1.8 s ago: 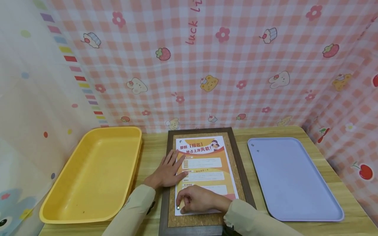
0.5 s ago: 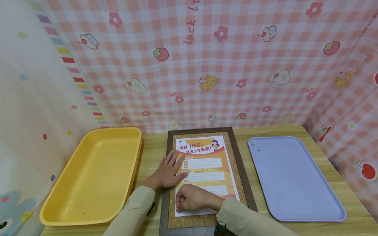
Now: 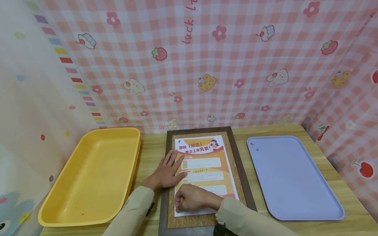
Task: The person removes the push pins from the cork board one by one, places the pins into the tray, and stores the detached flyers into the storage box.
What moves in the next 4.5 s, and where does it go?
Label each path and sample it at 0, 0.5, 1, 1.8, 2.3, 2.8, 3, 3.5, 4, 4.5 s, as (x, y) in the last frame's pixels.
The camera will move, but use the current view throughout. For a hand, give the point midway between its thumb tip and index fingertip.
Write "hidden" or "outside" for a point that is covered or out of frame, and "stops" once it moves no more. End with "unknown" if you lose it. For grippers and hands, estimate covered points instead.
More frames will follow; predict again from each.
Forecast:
silver push pin: hidden hidden hidden hidden (184, 203) (189, 197) (191, 194) (197, 186) (206, 177) (215, 168)
right hand: (179, 205) (178, 206) (178, 207) (180, 203) (184, 196) (189, 190) (190, 187) (195, 181) (205, 173) (213, 164)

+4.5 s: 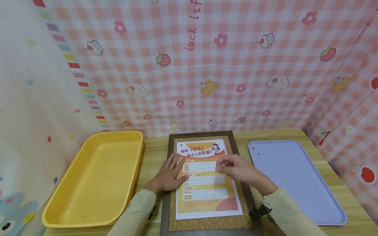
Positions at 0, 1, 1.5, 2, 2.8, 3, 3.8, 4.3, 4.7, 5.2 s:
silver push pin: (216, 170) (239, 151) hidden hidden hidden hidden hidden hidden hidden hidden
right hand: (214, 167) (236, 149) (242, 144) (245, 143) (248, 144) (248, 145) (247, 147) (246, 148) (248, 148) (250, 146)

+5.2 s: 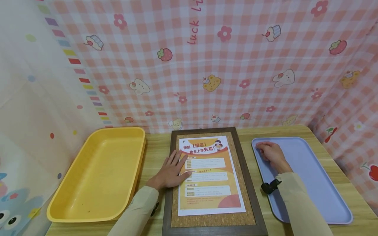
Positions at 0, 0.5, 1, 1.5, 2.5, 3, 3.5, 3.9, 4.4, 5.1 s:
right hand: (253, 144) (256, 140) (244, 134) (233, 135) (209, 139) (197, 139) (188, 140) (184, 139) (184, 140) (183, 142)

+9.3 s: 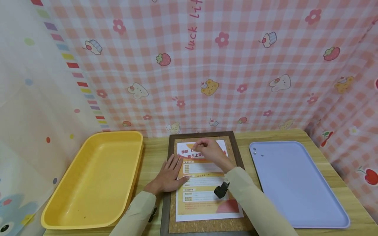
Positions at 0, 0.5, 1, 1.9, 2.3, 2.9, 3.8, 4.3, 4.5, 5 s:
silver push pin: (193, 149) (200, 149) (211, 150) (234, 149) (242, 148) (254, 147) (264, 150) (263, 153) stops
right hand: (192, 147) (199, 148) (209, 147) (232, 146) (239, 146) (251, 143) (260, 148) stops

